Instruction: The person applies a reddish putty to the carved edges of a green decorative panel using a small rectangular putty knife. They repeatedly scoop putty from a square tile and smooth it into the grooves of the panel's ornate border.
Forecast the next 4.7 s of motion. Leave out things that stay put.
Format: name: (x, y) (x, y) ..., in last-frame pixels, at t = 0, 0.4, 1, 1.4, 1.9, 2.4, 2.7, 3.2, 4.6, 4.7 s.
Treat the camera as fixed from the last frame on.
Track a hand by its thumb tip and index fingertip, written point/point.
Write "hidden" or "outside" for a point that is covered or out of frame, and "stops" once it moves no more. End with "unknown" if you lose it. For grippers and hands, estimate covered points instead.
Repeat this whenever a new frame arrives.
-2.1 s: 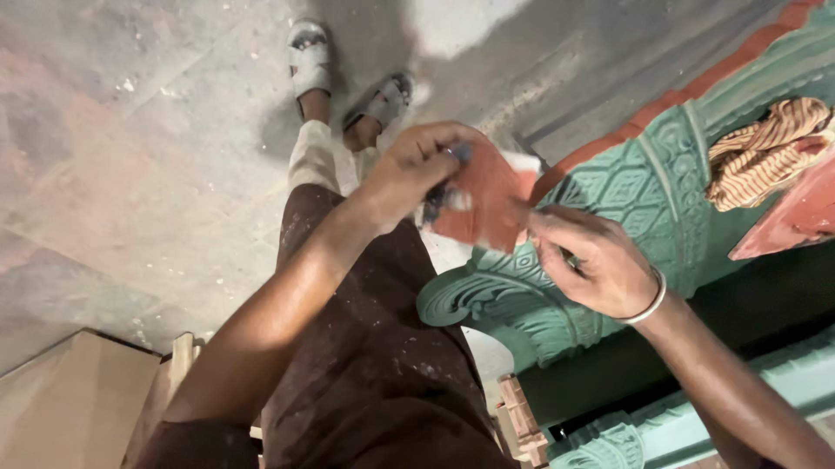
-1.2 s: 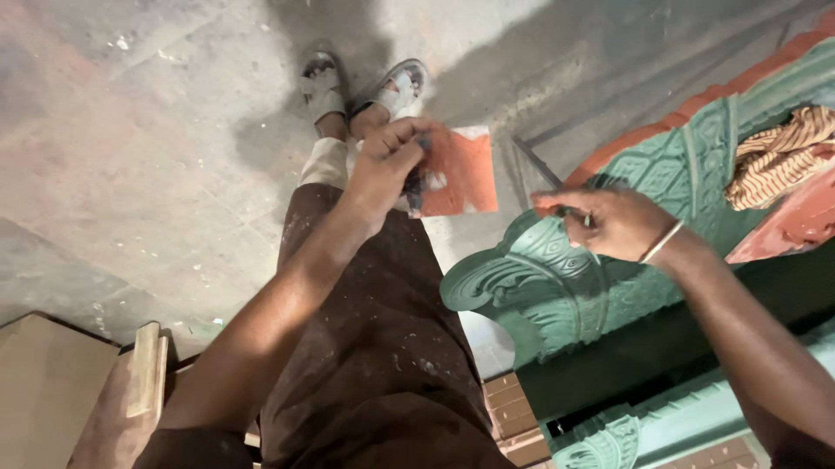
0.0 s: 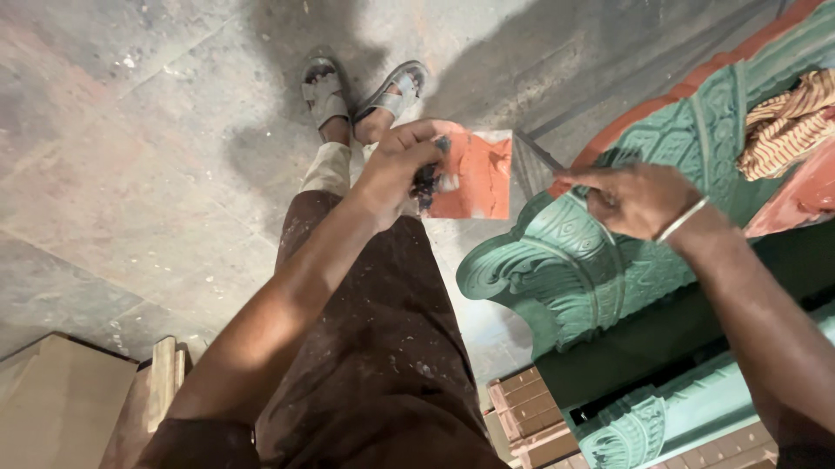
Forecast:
small rectangular putty knife: (467, 175) (507, 205) (445, 168) (453, 179) (444, 181) (449, 180) (439, 185) (481, 245) (438, 206) (431, 201)
left hand: (443, 141)/(460, 140) (485, 173)/(515, 158) (416, 140)/(434, 136) (420, 153)/(439, 146) (407, 163)/(429, 149) (414, 159)/(430, 142) (401, 173)/(416, 153) (450, 224)/(468, 199) (404, 190)/(420, 178) (399, 186)/(413, 177)
right hand: (599, 206)/(573, 178) (571, 222)/(551, 177) (564, 232)/(555, 186) (552, 235)/(542, 188) (535, 242)/(520, 204) (557, 235)/(547, 191) (539, 246)/(509, 218) (536, 263)/(508, 205) (553, 246)/(524, 231) (542, 251)/(519, 237)

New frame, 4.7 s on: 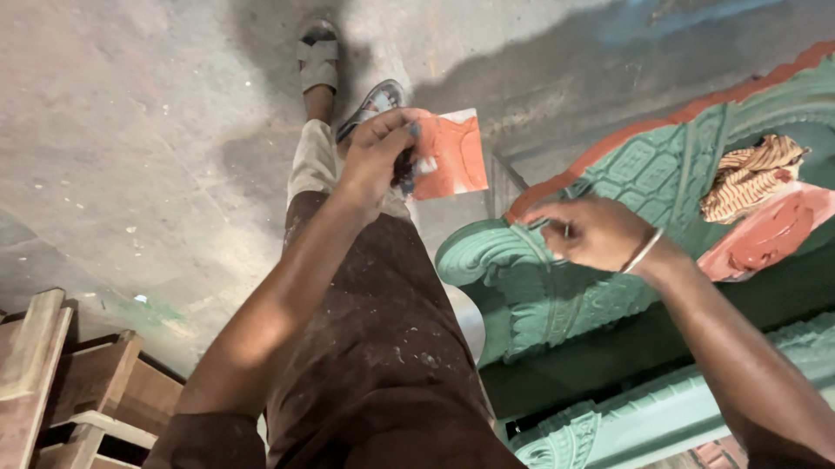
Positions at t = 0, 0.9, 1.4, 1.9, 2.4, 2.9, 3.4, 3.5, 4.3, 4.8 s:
small rectangular putty knife: (445, 155) (478, 147) (495, 200) (468, 153) (528, 190) (461, 157) (434, 174) (433, 175) (428, 179) (455, 198)
left hand: (416, 131)/(432, 126) (451, 121)/(477, 107) (472, 177)/(493, 163) (447, 120)/(467, 118) (510, 159)/(534, 142) (428, 133)/(439, 118) (407, 145)/(423, 142) (405, 148)/(421, 142) (398, 160)/(417, 151) (428, 185)/(442, 170)
right hand: (542, 231)/(520, 214) (556, 245)/(519, 197) (556, 221)/(557, 156) (577, 202)/(555, 171) (588, 205)/(600, 136) (554, 236)/(524, 203) (533, 250)/(501, 233) (535, 242)/(503, 217) (532, 254)/(504, 219) (540, 229)/(524, 181)

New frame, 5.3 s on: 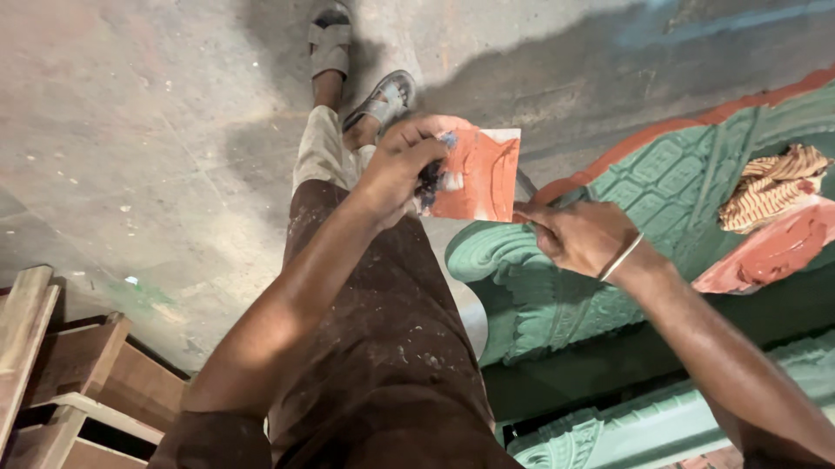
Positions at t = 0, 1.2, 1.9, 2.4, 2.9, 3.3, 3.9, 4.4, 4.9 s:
small rectangular putty knife: (471, 175) (412, 164) (379, 203) (363, 217) (352, 224) (348, 239) (343, 289) (333, 338) (337, 348)
left hand: (445, 145)/(463, 134) (377, 146)/(396, 133) (347, 176)/(367, 168) (332, 190)/(348, 180) (321, 201)/(337, 189) (316, 217)/(332, 207) (309, 278)/(322, 265) (306, 328)/(316, 317) (314, 340)/(325, 329)
right hand: (542, 233)/(516, 203) (494, 256)/(496, 197) (473, 265)/(465, 228) (472, 258)/(470, 211) (463, 254)/(459, 224) (445, 279)/(445, 236) (452, 311)/(438, 284) (454, 317)/(429, 283) (453, 318)/(433, 288)

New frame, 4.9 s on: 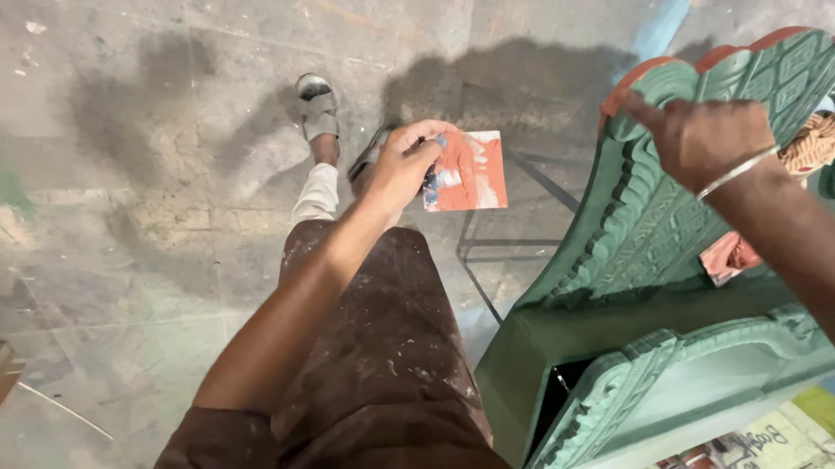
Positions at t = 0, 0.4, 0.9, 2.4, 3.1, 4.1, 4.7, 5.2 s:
small rectangular putty knife: (465, 171) (461, 172) (473, 204) (487, 240) (471, 253) (471, 260) (574, 330) (581, 340)
left hand: (438, 150)/(456, 141) (434, 148)/(451, 138) (443, 185)/(459, 174) (460, 226)/(475, 217) (447, 240)/(460, 229) (450, 244)/(463, 229) (553, 290)/(595, 264) (588, 290)/(640, 283)
right hand: (669, 118)/(634, 94) (635, 165)/(604, 136) (616, 223)/(580, 187) (568, 312)/(532, 281) (536, 298)/(503, 263) (635, 197)/(587, 163) (712, 434)/(762, 365) (674, 440)/(763, 420)

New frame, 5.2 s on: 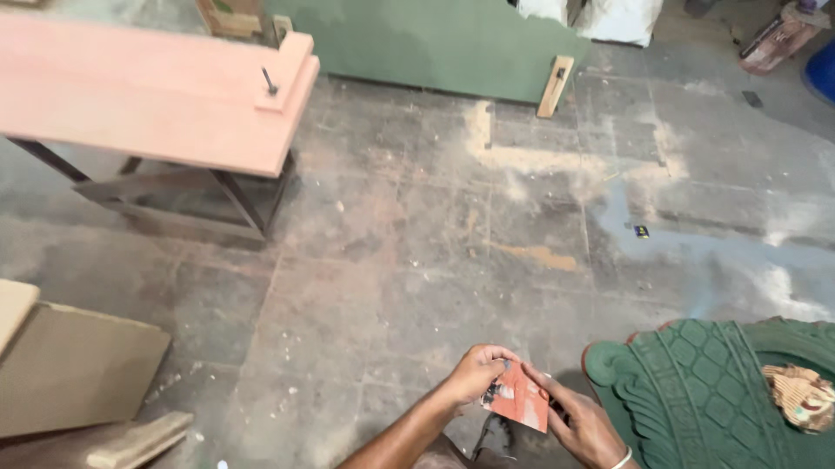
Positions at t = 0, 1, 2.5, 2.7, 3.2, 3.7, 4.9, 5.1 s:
small rectangular putty knife: (518, 397) (584, 287) outside outside outside outside outside outside
left hand: (506, 369)/(522, 366) (570, 265)/(580, 262) (834, 297)/outside outside outside outside outside outside
right hand: (549, 414)/(534, 368) (602, 302)/(619, 239) outside outside outside outside outside outside

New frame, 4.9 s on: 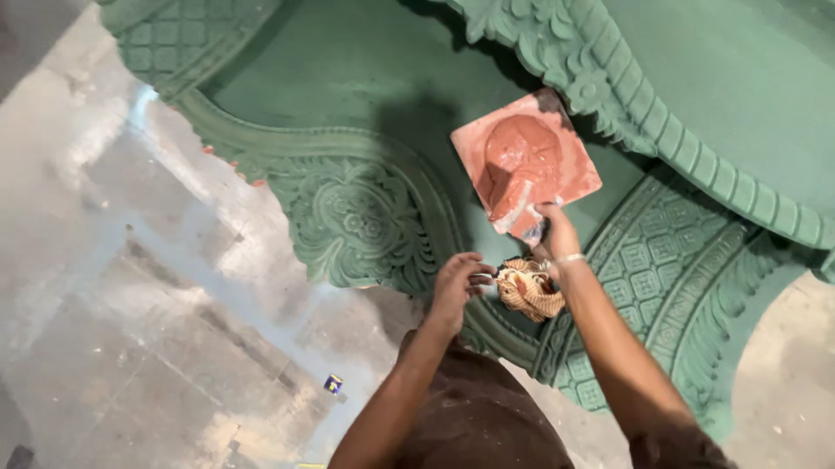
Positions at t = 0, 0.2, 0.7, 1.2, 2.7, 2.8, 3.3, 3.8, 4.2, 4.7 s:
small rectangular putty knife: (521, 212) (495, 222) (169, 277) outside outside outside outside outside outside outside
left hand: (471, 259)/(480, 258) (486, 264)/(490, 247) (133, 269)/(151, 269) outside outside outside outside outside outside outside
right hand: (540, 207)/(532, 204) (523, 224)/(507, 215) (162, 255)/(125, 221) outside outside outside outside outside outside outside

